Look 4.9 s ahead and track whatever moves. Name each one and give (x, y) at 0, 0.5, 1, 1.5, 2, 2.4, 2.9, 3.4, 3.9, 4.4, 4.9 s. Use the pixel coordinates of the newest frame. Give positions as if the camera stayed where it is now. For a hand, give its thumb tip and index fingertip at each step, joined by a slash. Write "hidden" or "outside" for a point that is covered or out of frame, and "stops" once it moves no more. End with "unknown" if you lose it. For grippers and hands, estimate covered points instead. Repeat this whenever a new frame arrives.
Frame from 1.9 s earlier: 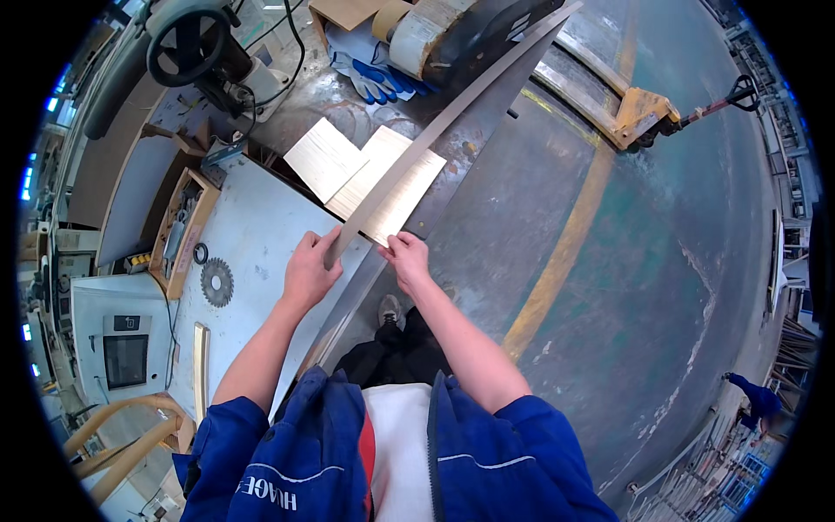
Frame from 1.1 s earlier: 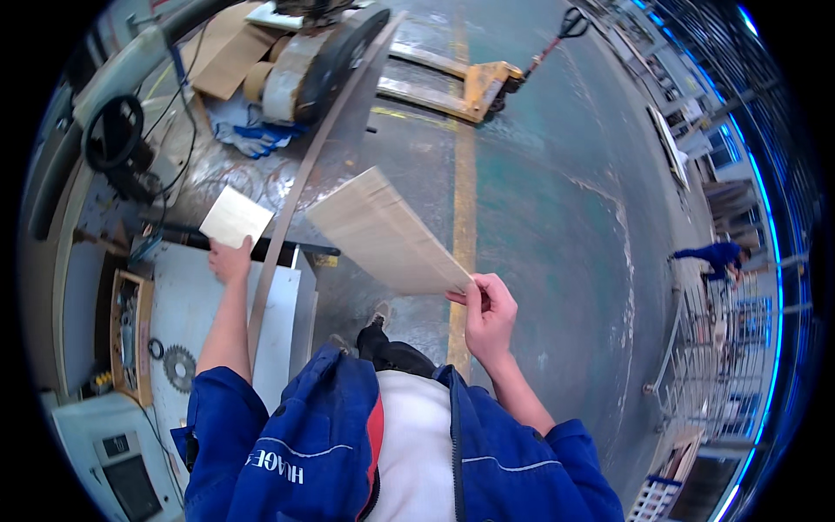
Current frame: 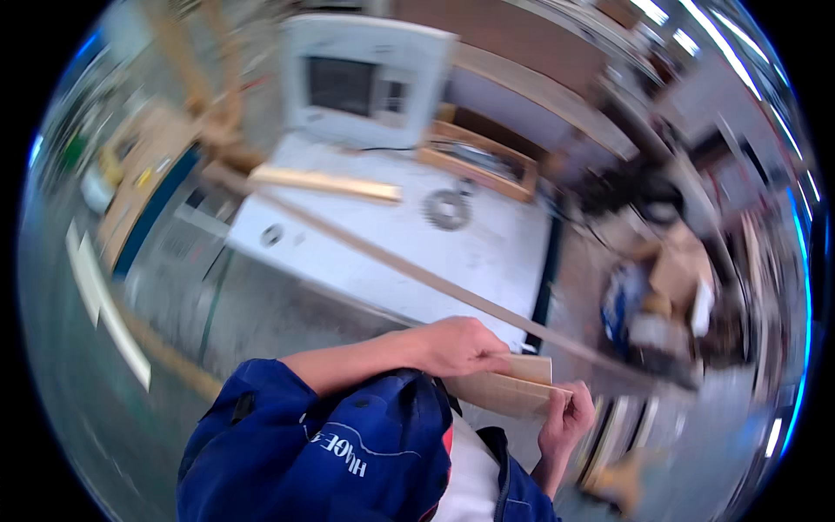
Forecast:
large pale wooden board: (506, 394) (324, 458) (127, 418) (91, 377) (61, 352) (52, 304) (45, 245) (70, 212) (78, 206) stops
small pale wooden board: (522, 369) (300, 435) (122, 422) (88, 386) (63, 364) (52, 305) (47, 246) (74, 204) (86, 194) hidden hidden
left hand: (503, 365)/(487, 361) (293, 469)/(291, 457) (119, 440)/(124, 432) (83, 391)/(88, 388) (62, 374)/(66, 370) (45, 319)/(48, 318) (41, 259)/(42, 259) (67, 212)/(69, 213) (81, 186)/(86, 184) (81, 182)/(85, 181) (86, 179)/(89, 179)
right hand: (552, 389)/(552, 392) (313, 427)/(318, 422) (133, 414)/(134, 387) (94, 372)/(96, 365) (61, 347)/(65, 344) (56, 302)/(61, 303) (60, 253)/(65, 250) (89, 252)/(90, 239) (86, 247)/(86, 240) (79, 238)/(82, 235) (81, 236)/(82, 233)

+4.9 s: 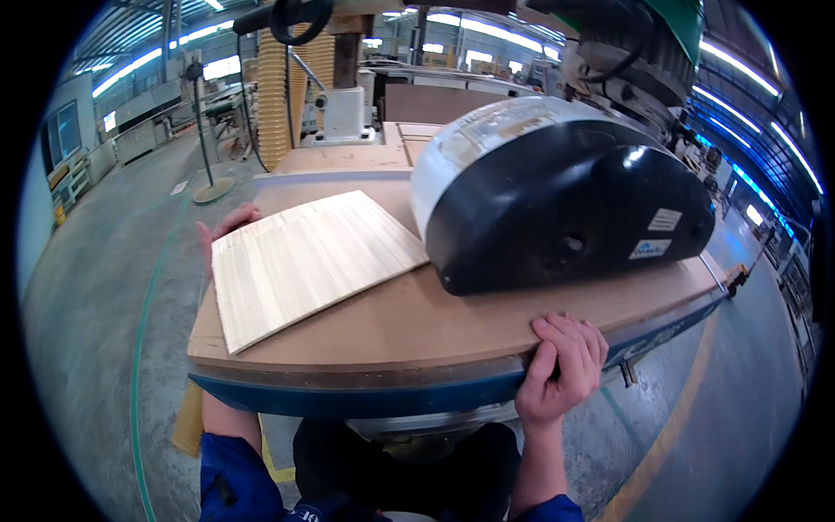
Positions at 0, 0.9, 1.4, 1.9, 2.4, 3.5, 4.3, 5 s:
grey handwheel with crank handle: hidden hidden hidden (616, 382) (611, 370) (615, 361) (647, 379) (621, 364)
small flat brown wood strip: hidden hidden hidden (657, 368) hidden (661, 360) (651, 377) (642, 392)
left hand: (196, 224)/(246, 210) (305, 293)/(318, 283) (338, 329)/(342, 320) (308, 345)/(305, 338) (302, 346)/(296, 337) (277, 334)/(278, 339) unknown
right hand: (543, 340)/(539, 326) (614, 299)/(604, 280) (605, 294)/(600, 271) (539, 419)/(543, 413) (638, 344)/(632, 353) (635, 354)/(631, 357) (616, 381)/(623, 379) (627, 376)/(624, 367)

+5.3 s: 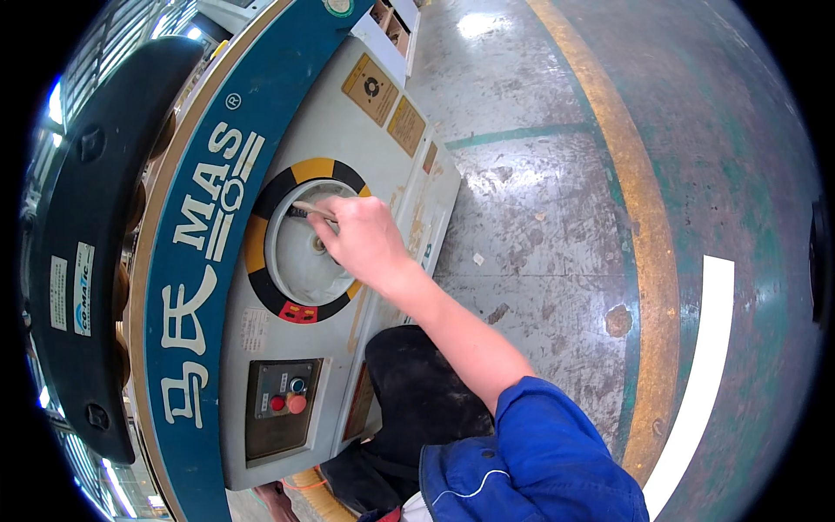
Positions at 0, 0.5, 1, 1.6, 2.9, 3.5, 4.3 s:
grey handwheel with crank handle: (317, 243) (316, 241) (314, 244) (317, 240) (301, 253) (294, 274) (292, 279)
small flat brown wood strip: (313, 210) (286, 220) (272, 243) (326, 182) (279, 216) hidden hidden
right hand: (317, 221)/(327, 215) (319, 217)/(320, 217) (304, 244)/(308, 245) (335, 200)/(348, 195) (321, 210)/(327, 180) (287, 241)/(287, 237) (290, 226)/(318, 248)

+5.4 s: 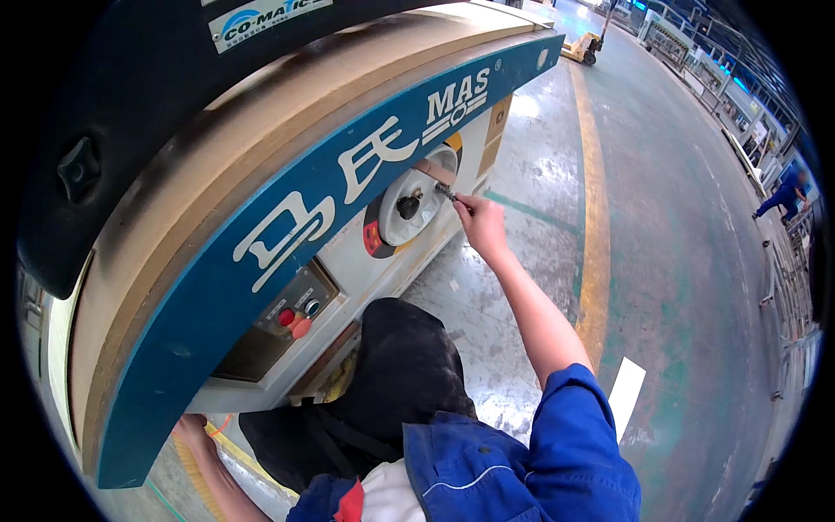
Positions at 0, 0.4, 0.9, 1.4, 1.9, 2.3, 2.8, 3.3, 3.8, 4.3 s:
grey handwheel with crank handle: (417, 196) (418, 193) (418, 194) (412, 198) (398, 200) (396, 199) (396, 200) (402, 196) (407, 200) (410, 197)
right hand: (458, 203)/(460, 193) (450, 197)/(457, 200) (439, 187)/(451, 196) (458, 215)/(460, 210) (430, 196)/(451, 184) (437, 182)/(458, 162) (439, 189)/(440, 192) (463, 165)/(461, 179) (436, 173)/(445, 191) (435, 198)/(447, 211)

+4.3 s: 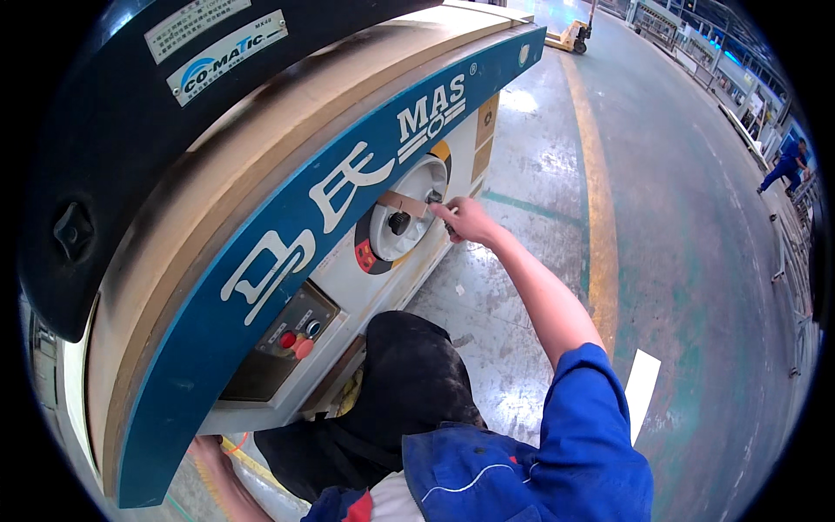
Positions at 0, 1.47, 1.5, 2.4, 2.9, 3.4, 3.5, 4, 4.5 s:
left hand: (189, 413)/(192, 407) (187, 417)/(191, 412) (185, 418)/(189, 412) (187, 418)/(188, 410) (190, 410)/(187, 402) (202, 415)/(192, 410) (205, 412)/(187, 404) (191, 384)/(197, 377) (71, 388)/(77, 385)
right hand: (432, 208)/(445, 220) (426, 212)/(454, 207) (424, 217)/(452, 212) (433, 229)/(464, 219) (401, 206)/(407, 223) (394, 191)/(388, 205) (398, 188)/(407, 216) (184, 322)/(145, 271) (165, 336)/(155, 259)

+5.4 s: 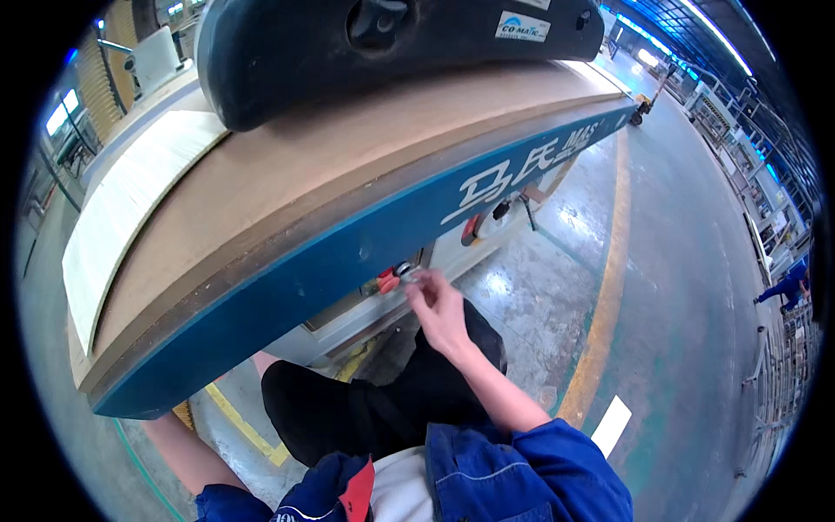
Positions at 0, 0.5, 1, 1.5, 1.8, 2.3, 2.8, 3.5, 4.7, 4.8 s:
large pale wooden board: (124, 209) (124, 209) (124, 209) (124, 209) (124, 209) (124, 209) (124, 209) (80, 282) hidden hidden
small pale wooden board: hidden hidden hidden hidden (130, 203) (130, 203) (130, 203) (73, 280) hidden hidden
black machine lever: hidden hidden hidden (102, 344) (121, 337) (150, 333) (172, 330) hidden hidden hidden
left hand: (89, 318)/(106, 330) (89, 315)/(110, 328) (85, 314)/(108, 327) (80, 329)/(104, 340) (103, 313)/(125, 312) (166, 330)/(171, 344) (166, 316)/(171, 343) (76, 357)/(90, 335) unknown
right hand: (406, 289)/(415, 278) (403, 274)/(394, 293) (415, 271)/(392, 292) (413, 288)/(401, 291) (416, 301)/(402, 305) (476, 348)/(473, 365) (548, 405)/(541, 418) (255, 434)/(296, 397) unknown

